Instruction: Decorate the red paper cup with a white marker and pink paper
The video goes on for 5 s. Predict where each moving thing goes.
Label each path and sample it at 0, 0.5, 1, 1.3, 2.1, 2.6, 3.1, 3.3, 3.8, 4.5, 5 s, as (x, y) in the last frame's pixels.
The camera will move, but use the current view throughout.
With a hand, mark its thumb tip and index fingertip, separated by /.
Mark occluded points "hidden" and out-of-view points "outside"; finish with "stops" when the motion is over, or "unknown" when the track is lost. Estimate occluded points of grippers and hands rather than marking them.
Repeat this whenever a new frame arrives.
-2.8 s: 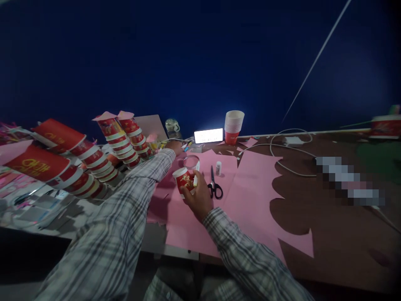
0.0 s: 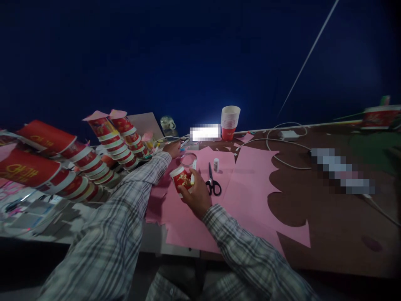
white marker: (193, 173) (193, 173) (194, 174) (200, 169) (199, 170) (200, 170) (196, 178) (194, 182) (197, 188) stops
small blue cap: hidden hidden (176, 161) (176, 170) hidden hidden hidden hidden hidden hidden hidden
left hand: (181, 150)/(180, 149) (181, 153)/(182, 150) (178, 165)/(180, 157) (174, 175)/(178, 166) (179, 182)/(176, 163) (189, 192)/(180, 167) (191, 192)/(182, 169) stops
right hand: (181, 185)/(188, 169) (181, 185)/(187, 169) (182, 185)/(189, 168) (186, 181)/(196, 165) stops

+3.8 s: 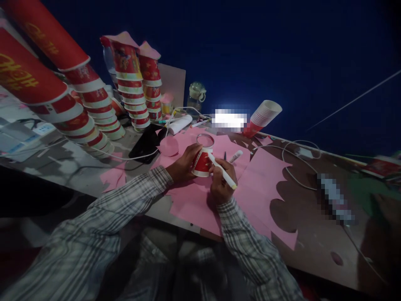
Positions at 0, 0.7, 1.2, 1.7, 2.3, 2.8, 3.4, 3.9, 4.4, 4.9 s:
right hand: (216, 167)/(214, 160) (213, 167)/(211, 160) (215, 167)/(212, 162) (218, 165)/(214, 161) (224, 163)/(221, 159) (219, 167)/(214, 163) (219, 165)/(215, 163) (222, 165)/(218, 161) (226, 163)/(221, 159) unknown

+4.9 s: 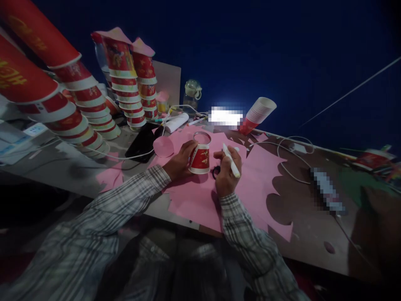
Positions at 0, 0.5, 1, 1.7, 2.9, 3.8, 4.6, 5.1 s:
white marker: (222, 164) (218, 163) (216, 160) (218, 160) (217, 160) (217, 160) (216, 161) (214, 161)
pink paper cone: (164, 146) (164, 146) (164, 146) (167, 149) (188, 134) (188, 134) hidden hidden
left hand: (201, 172)/(200, 144) (201, 179)/(196, 141) (202, 179)/(198, 144) (166, 153)/(171, 148) unknown

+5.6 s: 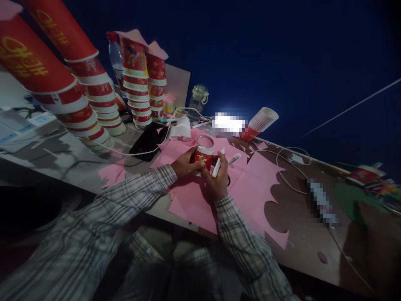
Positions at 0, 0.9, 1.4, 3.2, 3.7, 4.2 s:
white marker: (218, 164) (223, 174) (222, 174) hidden (222, 173) (226, 172)
right hand: (202, 166)/(218, 152) (216, 169)/(213, 163) (216, 167)/(213, 162) unknown

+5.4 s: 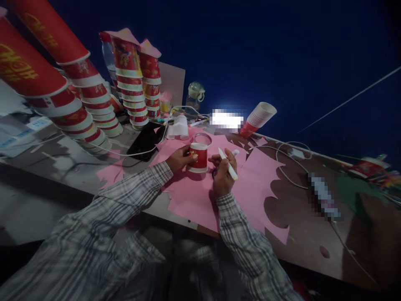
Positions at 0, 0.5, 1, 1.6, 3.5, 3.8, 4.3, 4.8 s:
white marker: (228, 164) (221, 167) (218, 171) (216, 170) (219, 171) (215, 171) (216, 171) (219, 170)
right hand: (226, 159)/(224, 151) (215, 164)/(215, 153) (212, 165)/(210, 157) (209, 165)/(207, 158) (212, 165)/(208, 161) (209, 165)/(205, 160) (209, 166)/(206, 160) (213, 164)/(210, 158)

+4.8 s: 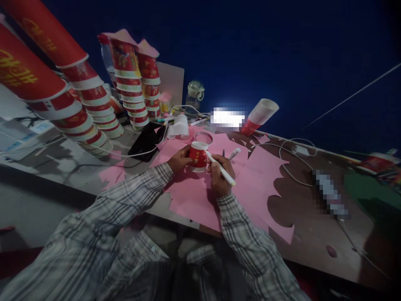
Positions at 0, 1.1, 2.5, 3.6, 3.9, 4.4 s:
left hand: (197, 162)/(199, 149) (198, 153)/(201, 144) (202, 158)/(200, 150) (201, 157)/(199, 149) (200, 156)/(199, 148) (198, 153)/(201, 147)
right hand: (214, 162)/(211, 157) (207, 161)/(220, 147) (211, 167)/(208, 158) (212, 166)/(206, 161) (213, 166)/(206, 165) (220, 160)/(216, 155)

